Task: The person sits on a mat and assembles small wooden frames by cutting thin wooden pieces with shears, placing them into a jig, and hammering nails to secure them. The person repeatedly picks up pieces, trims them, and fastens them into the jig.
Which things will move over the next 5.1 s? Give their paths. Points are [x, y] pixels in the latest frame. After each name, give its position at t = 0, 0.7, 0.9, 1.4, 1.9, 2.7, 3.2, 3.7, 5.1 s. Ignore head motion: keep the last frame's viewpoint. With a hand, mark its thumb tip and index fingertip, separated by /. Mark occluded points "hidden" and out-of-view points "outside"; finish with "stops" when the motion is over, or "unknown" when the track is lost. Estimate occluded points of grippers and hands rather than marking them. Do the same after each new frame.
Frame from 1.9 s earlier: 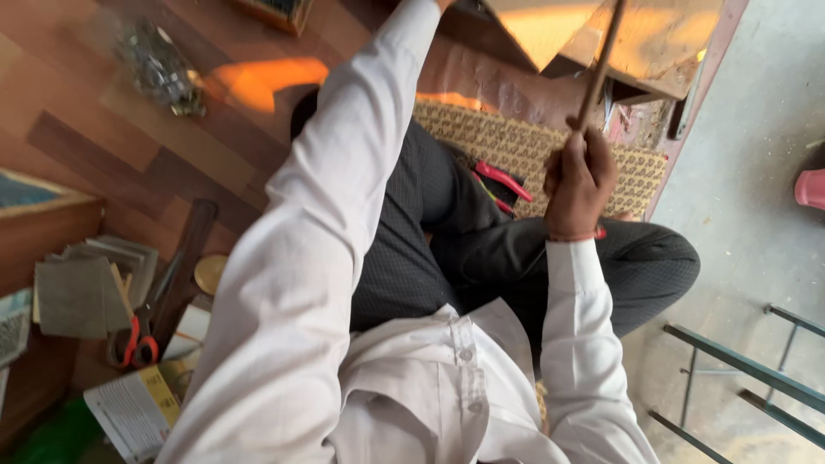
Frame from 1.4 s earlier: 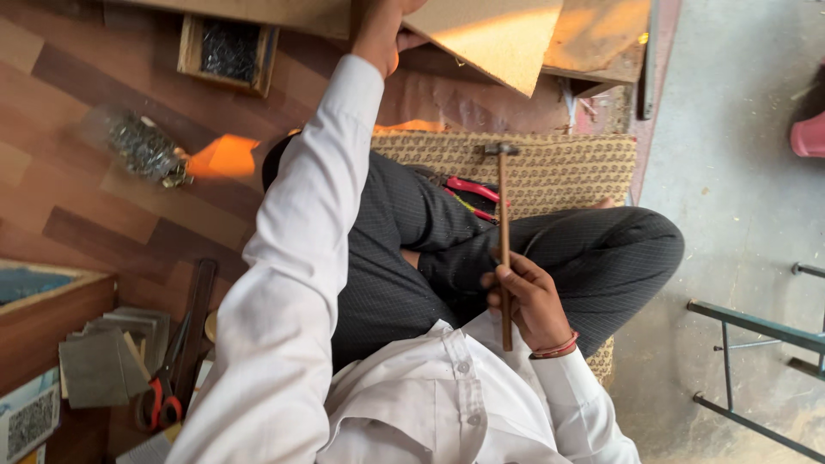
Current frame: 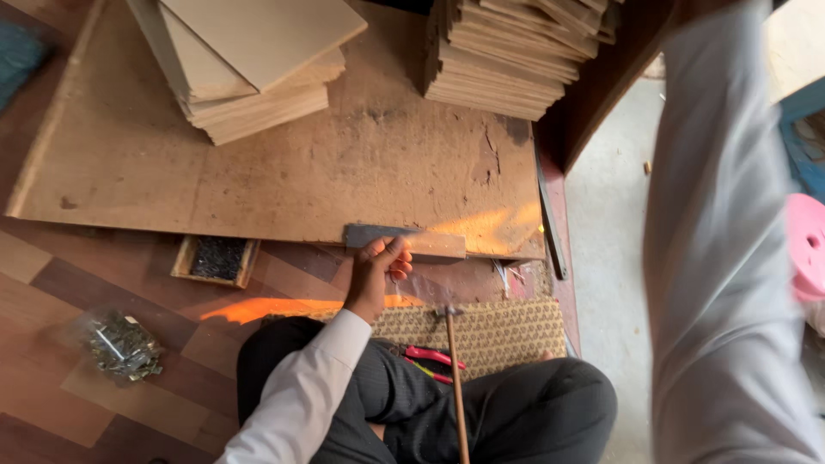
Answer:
small hammer with wooden handle: [456, 384] [430, 283] [379, 301] [374, 295] stops
thin tan wooden board: [264, 28] [264, 28] [256, 43] [236, 80] [406, 171] [410, 215] [419, 219] [426, 282] hidden
left hand: [397, 237]/[405, 249] [363, 201]/[355, 205] [308, 149]/[291, 161] [261, 48]/[269, 54] [351, 219]/[353, 221] [365, 246]/[341, 222] [361, 255]/[347, 254] unknown
right hand: outside [454, 296]/[464, 277] [430, 301]/[442, 272] [426, 298]/[433, 275] [480, 258]/[484, 242] [454, 260]/[458, 238] [473, 262]/[482, 249] [478, 352]/[486, 331] [531, 328]/[560, 297]

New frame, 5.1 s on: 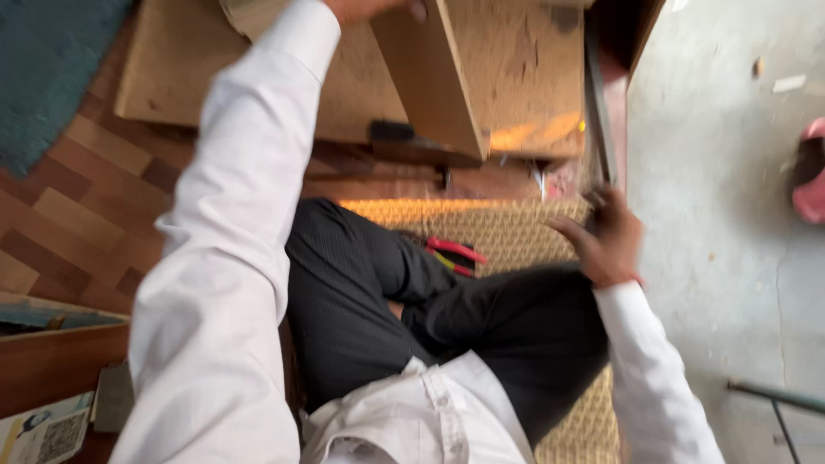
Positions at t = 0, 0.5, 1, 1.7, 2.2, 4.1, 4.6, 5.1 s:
thin tan wooden board: hidden hidden [420, 57] [432, 51] [430, 64] [431, 73] stops
large metal shears: [598, 200] [499, 181] [493, 180] [486, 143] [483, 117] [494, 101] [504, 160] [506, 142]
right hand: [554, 222]/[592, 191] [474, 228]/[512, 175] [476, 200]/[504, 187] [466, 183]/[500, 143] [450, 163]/[495, 127] [450, 137]/[470, 113] [477, 204]/[520, 172] [479, 192]/[524, 160]

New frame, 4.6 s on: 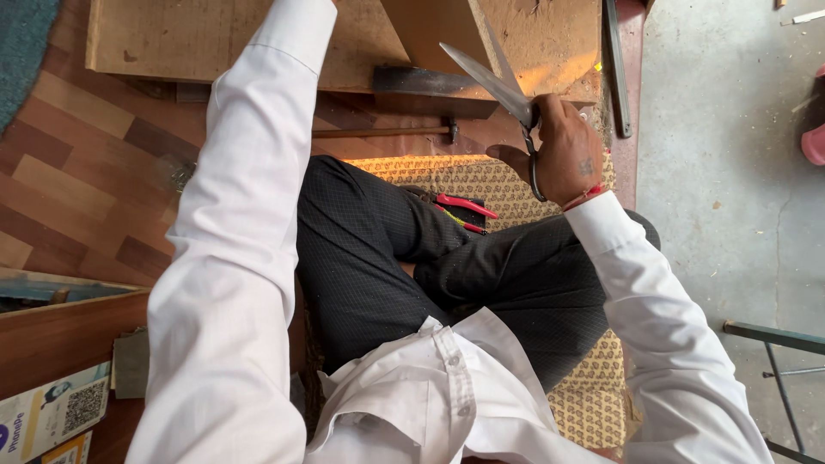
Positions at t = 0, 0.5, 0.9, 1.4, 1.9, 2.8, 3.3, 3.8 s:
thin tan wooden board: [441, 7] [444, 7] outside [447, 1] [444, 11] [478, 37] [451, 71] hidden
large metal shears: [518, 107] [521, 86] [517, 81] [511, 54] [509, 15] outside [566, 113] [514, 177]
right hand: [490, 156]/[535, 119] [492, 143]/[540, 105] [488, 119]/[529, 110] [466, 104]/[524, 88] [461, 90]/[527, 40] [521, 55]/[551, 18] [485, 160]/[504, 135] [489, 227]/[533, 183]

